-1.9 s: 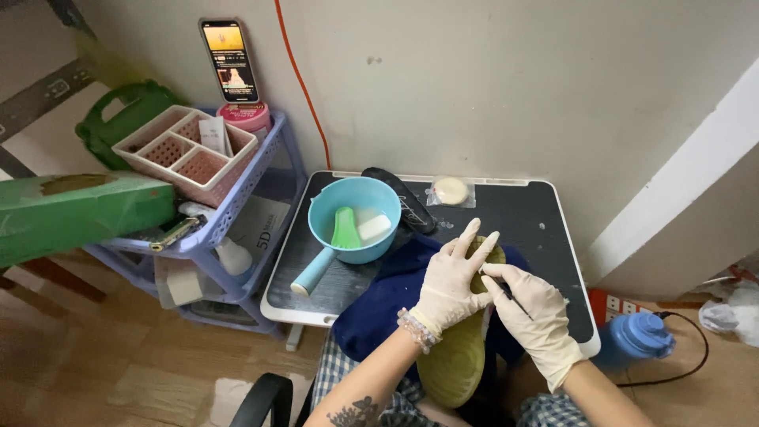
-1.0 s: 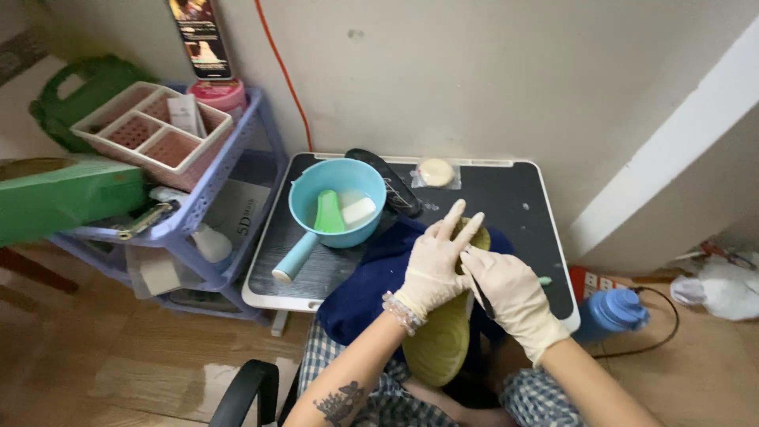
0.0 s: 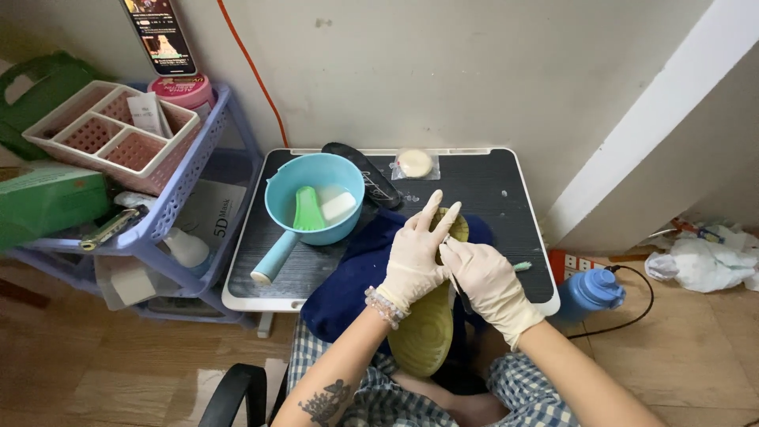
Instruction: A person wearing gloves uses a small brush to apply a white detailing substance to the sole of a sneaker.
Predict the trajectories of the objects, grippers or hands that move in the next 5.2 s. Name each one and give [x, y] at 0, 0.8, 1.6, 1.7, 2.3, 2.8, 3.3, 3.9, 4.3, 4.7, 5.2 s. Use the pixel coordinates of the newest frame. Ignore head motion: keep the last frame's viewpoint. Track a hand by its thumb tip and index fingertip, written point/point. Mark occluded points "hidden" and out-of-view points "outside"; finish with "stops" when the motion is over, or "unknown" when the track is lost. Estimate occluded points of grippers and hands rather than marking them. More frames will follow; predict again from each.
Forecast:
small black brush with white tip: [458, 282] [469, 252] [462, 278] [461, 283] [471, 248] [489, 244] [494, 257] [487, 260] [472, 262] [480, 256] [480, 257]
left hand: [453, 260]/[461, 206] [458, 264]/[462, 206] [455, 265]/[444, 194] [456, 266]/[441, 193] [463, 269]/[439, 189] [466, 271]/[446, 192] [466, 269]/[458, 205] [466, 269]/[453, 201] [458, 267]/[439, 194] [463, 270]/[441, 195] [461, 269]/[445, 197]
right hand: [447, 262]/[441, 246] [451, 247]/[449, 241] [452, 260]/[444, 243] [454, 264]/[440, 247] [451, 246]/[447, 239] [455, 239]/[455, 231] [462, 250]/[462, 239] [453, 247]/[451, 240] [442, 252]/[441, 246] [451, 245]/[449, 237] [450, 247]/[448, 240]

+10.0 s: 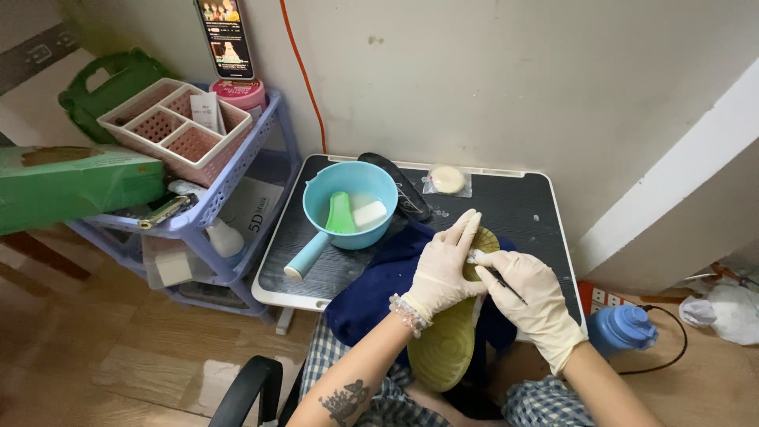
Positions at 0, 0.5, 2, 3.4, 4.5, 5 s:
right hand: [477, 269]/[475, 263] [474, 266]/[472, 262] [479, 265]/[474, 261] [480, 262]/[476, 259] [469, 280]/[467, 279] [470, 276]/[469, 271]

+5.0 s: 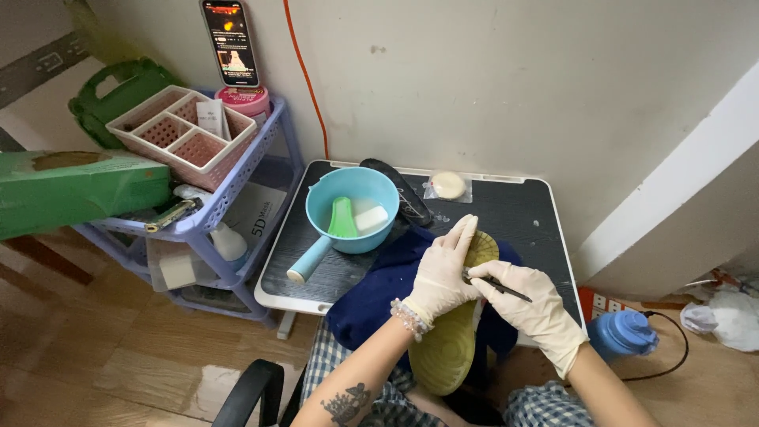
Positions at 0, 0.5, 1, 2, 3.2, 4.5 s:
right hand: [471, 280]/[469, 275] [482, 268]/[478, 263] [478, 274]/[476, 268] [468, 286]/[467, 286] [474, 274]/[470, 273] [479, 276]/[475, 274]

